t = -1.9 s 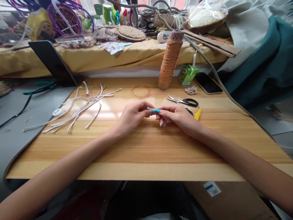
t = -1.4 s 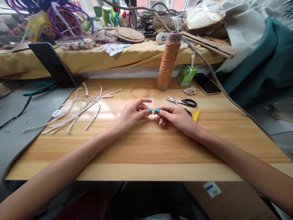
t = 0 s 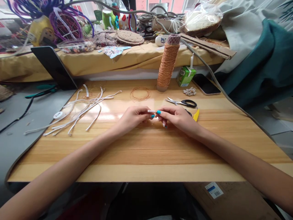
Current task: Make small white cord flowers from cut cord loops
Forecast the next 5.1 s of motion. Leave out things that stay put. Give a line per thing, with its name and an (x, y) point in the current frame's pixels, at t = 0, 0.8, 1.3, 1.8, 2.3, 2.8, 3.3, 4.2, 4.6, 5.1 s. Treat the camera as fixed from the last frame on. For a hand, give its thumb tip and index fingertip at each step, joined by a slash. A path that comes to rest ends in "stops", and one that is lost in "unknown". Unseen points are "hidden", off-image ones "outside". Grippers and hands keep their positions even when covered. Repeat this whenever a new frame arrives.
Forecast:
left hand: (152, 115)/(152, 118) (149, 106)/(153, 104) (152, 116)/(152, 116) (151, 113)/(152, 115) (152, 115)/(153, 116) (153, 114)/(153, 113) (150, 110)/(153, 112) (151, 110)/(153, 108) (150, 111)/(151, 107) (149, 109)/(146, 106)

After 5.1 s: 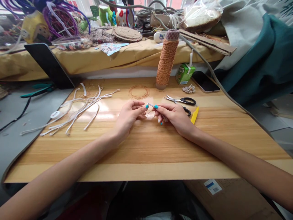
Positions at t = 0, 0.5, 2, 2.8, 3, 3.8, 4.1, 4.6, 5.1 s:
left hand: (148, 108)/(145, 104) (153, 110)/(153, 114) (150, 108)/(153, 107) (148, 107)/(149, 108) (150, 108)/(150, 112) (148, 110)/(152, 106) (148, 110)/(153, 108) stops

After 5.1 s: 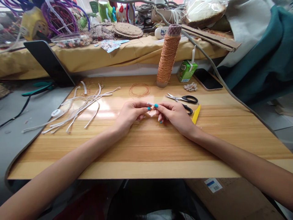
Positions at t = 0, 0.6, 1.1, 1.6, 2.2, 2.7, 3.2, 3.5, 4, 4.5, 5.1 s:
left hand: (150, 110)/(153, 107) (150, 111)/(152, 107) (150, 111)/(154, 106) (151, 110)/(149, 103) (151, 109)/(148, 102) (152, 108)/(147, 102) (151, 109)/(146, 101) (151, 109)/(147, 102) (151, 109)/(148, 101) stops
right hand: (155, 105)/(155, 114) (155, 105)/(155, 113) (156, 104)/(156, 114) (156, 105)/(155, 113) (154, 106)/(150, 107) (154, 107)/(153, 106) (154, 110)/(151, 112) (155, 110)/(152, 111) (155, 109)/(153, 110) (157, 107)/(155, 107) (159, 104)/(157, 104)

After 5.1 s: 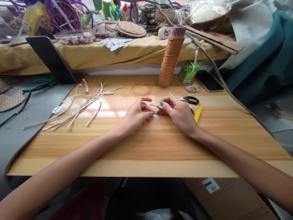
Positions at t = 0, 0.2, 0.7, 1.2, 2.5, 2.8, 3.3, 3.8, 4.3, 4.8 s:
white cord bundle tied with orange thread: (157, 106) (157, 107) (157, 109) (157, 113) (160, 113) (155, 105) (156, 109) (155, 109) (154, 110) (161, 102)
left hand: (153, 114)/(152, 102) (153, 115)/(152, 102) (154, 116)/(153, 106) (145, 113)/(150, 112) (148, 112)/(154, 111) (150, 107)/(156, 110) (152, 111)/(155, 112) (154, 112)/(149, 117) (152, 113)/(148, 119) (141, 99)/(148, 89)
right hand: (161, 103)/(159, 104) (163, 103)/(161, 103) (162, 103)/(160, 104) (162, 105)/(160, 105) (160, 111)/(152, 107) (161, 108)/(157, 111) (160, 113)/(157, 113) (157, 113)/(161, 118) (157, 113)/(161, 119) (167, 104)/(161, 102)

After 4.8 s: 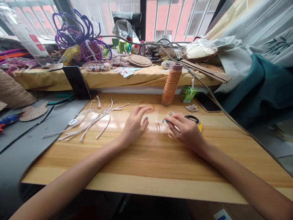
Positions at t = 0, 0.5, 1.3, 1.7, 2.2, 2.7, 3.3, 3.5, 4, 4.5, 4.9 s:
white cord bundle tied with orange thread: (163, 120) (160, 121) (147, 114) (150, 116) (151, 119) (145, 117) (150, 122) (150, 124) (150, 123) (152, 121) (152, 121)
black-handled scissors: (188, 117) (188, 117) (181, 118) (183, 121) (182, 121) (166, 119) (165, 133) (165, 133) (169, 131) (164, 140) (164, 140)
left hand: (146, 117)/(152, 108) (158, 125)/(161, 128) (151, 119)/(153, 117) (154, 120)/(154, 118) (154, 121)/(151, 122) (150, 117)/(147, 116) (154, 122)/(152, 127) (155, 124)/(153, 129) (155, 122)/(151, 127) (154, 124)/(151, 128) (152, 124)/(149, 128)
right hand: (168, 123)/(163, 120) (167, 122)/(162, 122) (183, 122)/(179, 119) (183, 120)/(177, 118) (187, 126)/(179, 118) (168, 124)/(162, 115) (159, 138)/(153, 131) (160, 138)/(154, 133) (161, 139)/(159, 135) (158, 142)/(156, 147) (157, 144)/(157, 148)

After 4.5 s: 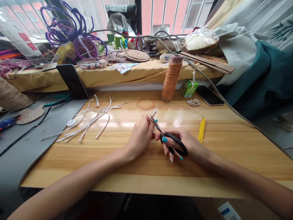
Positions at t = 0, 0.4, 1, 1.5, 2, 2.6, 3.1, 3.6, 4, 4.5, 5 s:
white cord bundle tied with orange thread: (153, 118) (153, 117) (153, 117) (153, 117) (154, 117) (149, 112) (160, 122) (160, 122) (159, 122) stops
black-handled scissors: (167, 136) (166, 137) (165, 136) (165, 135) (166, 135) (174, 113) stops
left hand: (155, 121)/(152, 125) (153, 121)/(150, 125) (153, 120)/(150, 125) (151, 120)/(149, 124) (150, 119)/(149, 122) (151, 115)/(154, 115) (160, 124)/(165, 116) (153, 131)/(152, 131) (149, 131)/(148, 129) (143, 132)/(143, 128) (140, 133)/(140, 128)
right hand: (160, 140)/(158, 144) (159, 141)/(159, 145) (158, 142)/(160, 143) (161, 136)/(163, 146) (160, 136)/(163, 144) (175, 120)/(175, 110) (161, 135)/(157, 140) (173, 120)/(175, 124) (171, 122)/(173, 126) stops

